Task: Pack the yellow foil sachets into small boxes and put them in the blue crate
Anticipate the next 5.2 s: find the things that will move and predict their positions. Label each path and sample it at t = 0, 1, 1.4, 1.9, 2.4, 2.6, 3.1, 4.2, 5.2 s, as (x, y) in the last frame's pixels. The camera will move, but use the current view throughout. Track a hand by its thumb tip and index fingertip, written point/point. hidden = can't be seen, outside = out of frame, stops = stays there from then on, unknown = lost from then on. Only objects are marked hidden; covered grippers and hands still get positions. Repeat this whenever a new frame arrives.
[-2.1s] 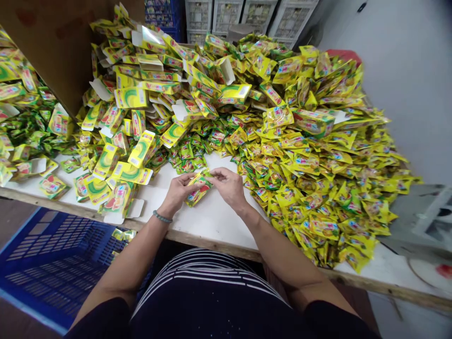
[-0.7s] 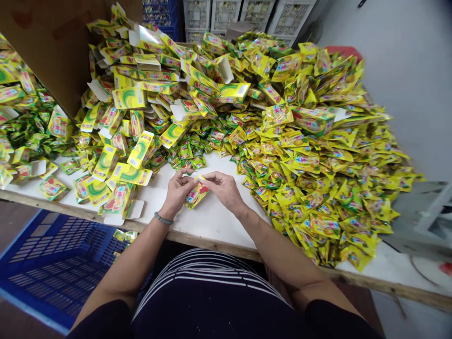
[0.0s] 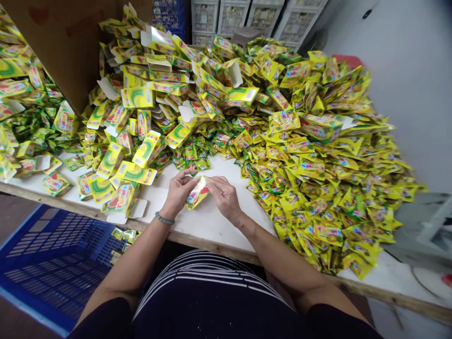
small yellow-green carton: (136, 173) (136, 173) (136, 173) (136, 173) (136, 173) (136, 173) (136, 173) hidden (206, 198)
yellow foil sachet: hidden hidden (229, 176) (229, 171) (221, 176) (216, 184) (217, 188) (229, 175) (214, 183)
small green sachet: hidden hidden (203, 163) (204, 171) (208, 180) (206, 186) hidden hidden hidden
right hand: (206, 186)/(198, 179) (231, 176)/(225, 174) (233, 169)/(233, 168) (226, 169)/(229, 170) (220, 175)/(221, 173) (218, 182)/(217, 180) (210, 190)/(215, 189) (225, 173)/(228, 174) (214, 178)/(214, 184)

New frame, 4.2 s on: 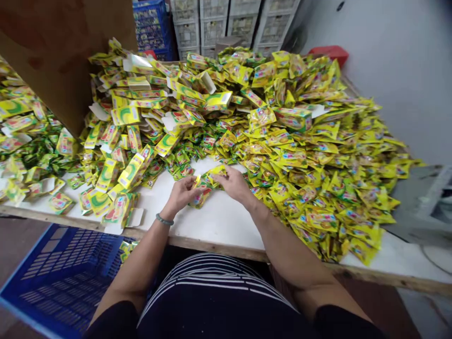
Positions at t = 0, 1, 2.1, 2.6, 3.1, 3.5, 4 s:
yellow foil sachet: (216, 175) (204, 185) hidden hidden hidden hidden hidden
right hand: (212, 174)/(216, 175) (203, 180)/(205, 186) (196, 184)/(196, 186) (200, 184)/(199, 174) (197, 184)/(195, 184) (202, 185)/(200, 184) (202, 186)/(198, 185)

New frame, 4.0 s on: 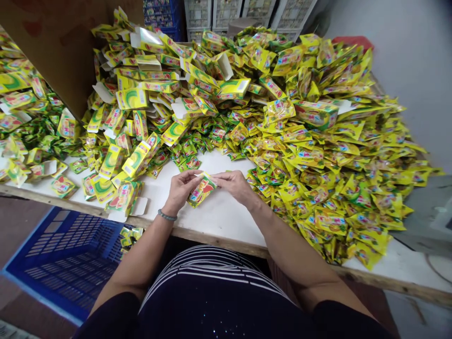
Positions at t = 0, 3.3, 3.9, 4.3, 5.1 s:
yellow foil sachet: hidden (230, 174) (216, 176) stops
right hand: (211, 180)/(205, 178) (228, 167)/(229, 167) (217, 174)/(220, 174) (217, 173)/(221, 174) (216, 170)/(219, 170)

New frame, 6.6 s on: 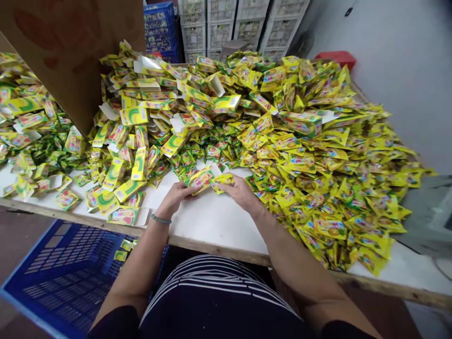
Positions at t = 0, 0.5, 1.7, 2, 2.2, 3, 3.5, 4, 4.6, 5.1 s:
small yellow-green carton: (201, 180) (203, 192) (203, 197) (202, 197) (201, 197) (200, 191) (196, 193) (196, 198) (199, 196) (193, 195)
yellow foil sachet: (222, 183) (220, 186) (217, 183) (214, 186) (211, 183) hidden hidden hidden hidden hidden
left hand: (202, 186)/(199, 187) (208, 193)/(204, 185) (209, 191)/(209, 188) (209, 191)/(208, 188) (208, 191)/(206, 187) (203, 184)/(199, 177) (202, 185)/(199, 175) (199, 184)/(195, 180) (201, 184)/(197, 181) (198, 182)/(193, 179)
right hand: (215, 184)/(216, 179) (214, 187)/(213, 182) (211, 182)/(214, 179) (211, 181)/(211, 190) (207, 184)/(206, 193) (211, 180)/(208, 183) (204, 187)/(204, 186) (205, 187)/(198, 180) (207, 182)/(201, 181) (203, 191)/(196, 179)

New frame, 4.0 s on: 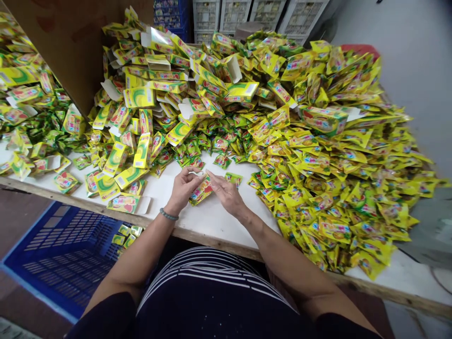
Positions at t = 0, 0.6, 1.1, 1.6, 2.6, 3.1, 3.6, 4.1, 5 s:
yellow foil sachet: hidden hidden hidden hidden (221, 180) (220, 182) (215, 184) (219, 182) (216, 189)
left hand: (205, 176)/(200, 172) (207, 177)/(201, 173) (203, 174)/(198, 171) (135, 201)/(131, 199) (214, 183)/(208, 177) (215, 191)/(213, 181) (219, 187)/(212, 180) (211, 184)/(211, 177) (216, 194)/(208, 168)
right hand: (211, 180)/(203, 172) (213, 174)/(206, 173) (208, 184)/(201, 170) (229, 175)/(230, 167) (218, 178)/(220, 175) (218, 178)/(219, 177) (215, 176)/(218, 178) (218, 176)/(221, 179) (213, 187)/(212, 183)

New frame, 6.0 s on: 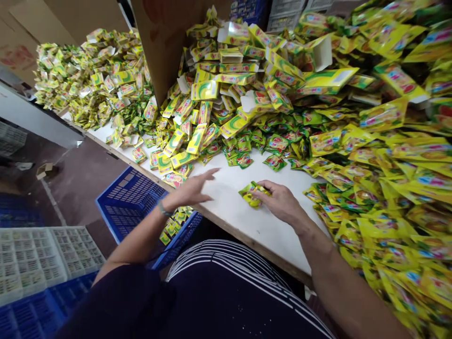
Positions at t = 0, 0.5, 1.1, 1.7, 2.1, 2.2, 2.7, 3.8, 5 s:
small yellow-green carton: (174, 179) (173, 177) (237, 188) (240, 197) (240, 196) (239, 196) (234, 203) (230, 198) (233, 205)
yellow foil sachet: (254, 194) (260, 186) (263, 181) (258, 189) (256, 182) (256, 182) (245, 191) hidden hidden
left hand: (210, 200)/(219, 172) (178, 181)/(184, 170) (249, 183)/(242, 181) (254, 194)/(250, 189) (253, 199)/(249, 191) (252, 200)/(249, 191) (247, 208)/(246, 199) (233, 194)/(224, 182) (237, 201)/(229, 187)
right hand: (249, 190)/(248, 189) (256, 181)/(259, 179) (260, 179)/(263, 174) (258, 189)/(255, 176) (254, 185)/(253, 171) (255, 187)/(252, 169) (249, 195)/(244, 172) (244, 184)/(245, 179) (241, 192)/(237, 192)

